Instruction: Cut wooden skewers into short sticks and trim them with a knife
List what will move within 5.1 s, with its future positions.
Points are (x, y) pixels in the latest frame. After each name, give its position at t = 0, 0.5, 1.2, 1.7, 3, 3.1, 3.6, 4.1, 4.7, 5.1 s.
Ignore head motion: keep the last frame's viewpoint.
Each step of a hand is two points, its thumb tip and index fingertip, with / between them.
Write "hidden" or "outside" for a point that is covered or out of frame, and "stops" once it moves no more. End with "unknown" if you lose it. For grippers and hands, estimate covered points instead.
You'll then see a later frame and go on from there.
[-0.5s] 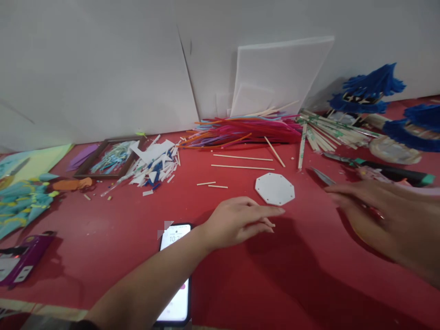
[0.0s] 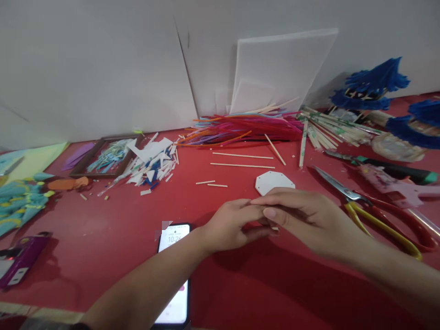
medium-length wooden skewer piece: (275, 150) (275, 150) (275, 150) (275, 148) (311, 187) (309, 186) (307, 187) (307, 187) (300, 184) (300, 185)
short wooden stick: (274, 228) (272, 226) (265, 213) (266, 212) (266, 207) (263, 209) (210, 182) (208, 182) stops
left hand: (275, 235)/(274, 228) (275, 233)/(282, 219) (267, 217)/(267, 211) (268, 219)/(280, 190) (258, 207)/(276, 207) (256, 205)/(272, 202) (207, 177)/(209, 178) (269, 238)/(276, 195) (246, 189)/(228, 201) (257, 213)/(252, 207)
right hand: (263, 208)/(248, 209) (263, 203)/(252, 205) (250, 188)/(245, 196) (274, 154)/(276, 154) (303, 189)/(315, 199) (302, 188)/(312, 199) (301, 187)/(308, 197) (300, 189)/(309, 197) (295, 189)/(304, 192) (295, 189)/(302, 192)

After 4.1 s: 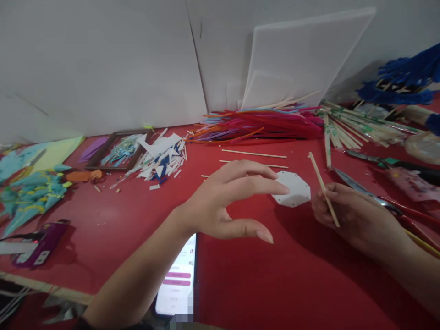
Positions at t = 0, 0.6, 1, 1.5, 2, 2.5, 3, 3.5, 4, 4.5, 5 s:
medium-length wooden skewer piece: (324, 190) (317, 185) (316, 186) (316, 187) (312, 188) (317, 184) (320, 188) stops
short wooden stick: (216, 180) (213, 180) (213, 180) (213, 180) (213, 180) (214, 177) (214, 178) (214, 179) (215, 177) (220, 172) (264, 203)
left hand: (282, 244)/(292, 198) (257, 189)/(237, 200) (268, 215)/(263, 208) (260, 195)/(273, 191) (259, 195)/(276, 199) (221, 181)/(224, 181) (225, 186)/(228, 192) (203, 167)/(207, 170) (206, 178)/(211, 179) (210, 171)/(218, 175) (252, 188)/(267, 200)
right hand: (317, 192)/(325, 201) (311, 191)/(320, 195) (311, 191)/(318, 194) (313, 190)/(318, 196) (309, 191)/(314, 198) (307, 200)/(308, 202) (313, 199)/(311, 200) (311, 198)/(313, 200) (312, 200)/(311, 200) (310, 199)/(310, 199) (309, 203)/(308, 201)

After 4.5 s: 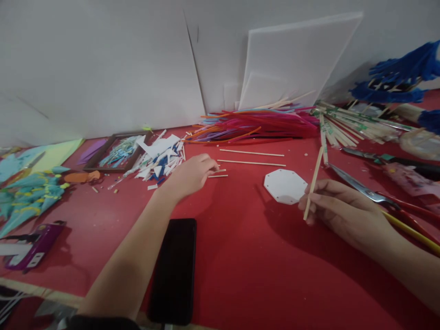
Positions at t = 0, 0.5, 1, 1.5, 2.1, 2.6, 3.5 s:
medium-length wooden skewer piece: (313, 183) (315, 184) (329, 179) (316, 175) (283, 179) (271, 175) (279, 187)
short wooden stick: (218, 171) (260, 197) (294, 241) (288, 218) (273, 210) (279, 206) (272, 200)
left hand: (208, 170)/(216, 174) (248, 182)/(262, 194) (285, 229)/(306, 246) (284, 220)/(290, 228) (271, 211)/(273, 216) (264, 205)/(268, 196) (263, 208)/(265, 192)
right hand: (307, 194)/(307, 196) (306, 198)/(306, 197) (310, 199)/(303, 200) (294, 201)/(291, 202) (273, 209)/(270, 202) (276, 204)/(278, 204) (273, 205)/(269, 204)

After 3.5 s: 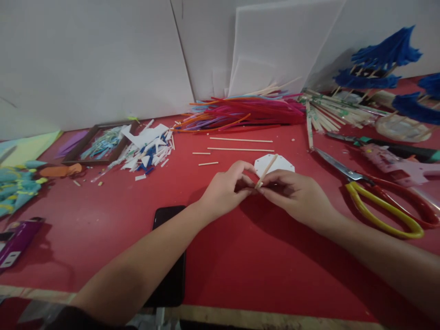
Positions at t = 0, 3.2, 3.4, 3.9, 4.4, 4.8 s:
scissors with yellow and red handles: (356, 178) (341, 196) (326, 195) (310, 191) (304, 190) (302, 192)
left hand: (252, 192)/(253, 177) (260, 194)/(254, 192) (258, 194)/(254, 192) (260, 196)/(255, 184) stops
right hand: (261, 188)/(257, 188) (340, 206)/(348, 194) (329, 207)/(339, 197) (322, 204)/(323, 193) (313, 200)/(316, 188) (316, 203)/(322, 198)

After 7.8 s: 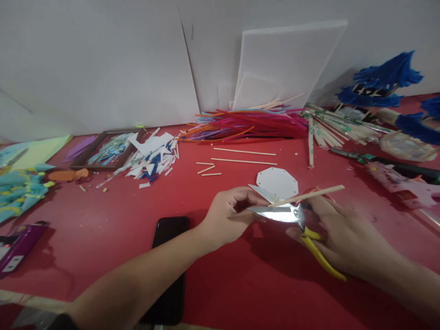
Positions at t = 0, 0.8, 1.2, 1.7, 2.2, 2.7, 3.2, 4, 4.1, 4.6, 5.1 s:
scissors with yellow and red handles: (301, 215) (303, 219) (302, 217) (302, 220) (300, 217) (295, 203) (336, 188) (348, 195) stops
medium-length wooden skewer piece: (296, 200) (296, 201) (295, 200) (298, 202) (294, 197) (246, 164) (261, 170) (278, 218) (278, 217) (276, 219) (283, 198)
left hand: (270, 212)/(267, 212) (271, 218)/(269, 215) (276, 217)/(270, 216) (268, 220)/(270, 217) (269, 213)/(267, 213) (244, 184)/(241, 189) (253, 186)/(248, 191) (267, 219)/(267, 224) (268, 219)/(267, 222) (268, 220)/(266, 222) (269, 215)/(268, 220)
right hand: (288, 222)/(305, 219) (301, 228)/(306, 224) (288, 227)/(298, 213) (291, 224)/(305, 224) (289, 223)/(306, 223) (286, 216)/(301, 209) (359, 206)/(350, 202) (290, 221)/(282, 224) (288, 220)/(283, 226) (288, 221)/(284, 229) (293, 201)/(276, 197)

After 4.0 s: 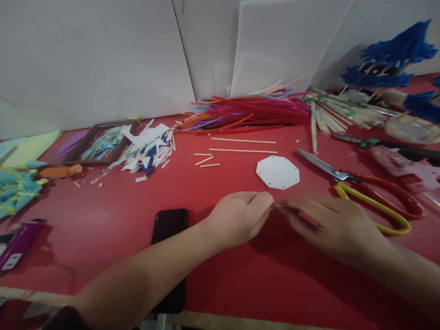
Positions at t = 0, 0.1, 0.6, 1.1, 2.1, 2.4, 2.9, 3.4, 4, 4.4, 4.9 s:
medium-length wooden skewer piece: (278, 206) (277, 206) (276, 208) (282, 186) (207, 165) stops
short wooden stick: hidden hidden hidden (270, 206) (274, 214) (275, 216) (253, 196) (254, 194) (269, 200) (274, 198) (275, 198)
long wooden skewer: (243, 150) (243, 150) (243, 150) (243, 150) (238, 151) (244, 133) (328, 161) (319, 179) (284, 201) (290, 199) (289, 201)
left hand: (266, 208)/(266, 213) (267, 208)/(266, 211) (267, 209)/(264, 211) (268, 204)/(267, 209) (272, 216)/(278, 216) (274, 217)/(276, 216) (257, 181)/(257, 183) (261, 184)/(262, 185) (265, 189)/(260, 179) (195, 226)/(189, 192) (182, 206)/(186, 190)
right hand: (289, 209)/(280, 213) (288, 209)/(282, 215) (287, 209)/(283, 217) (292, 189)/(275, 186) (241, 154)/(235, 154) (247, 144)/(243, 144) (316, 164)/(316, 160) (306, 165)/(305, 181) (265, 202)/(266, 207) (270, 200)/(272, 206) (271, 200)/(275, 206)

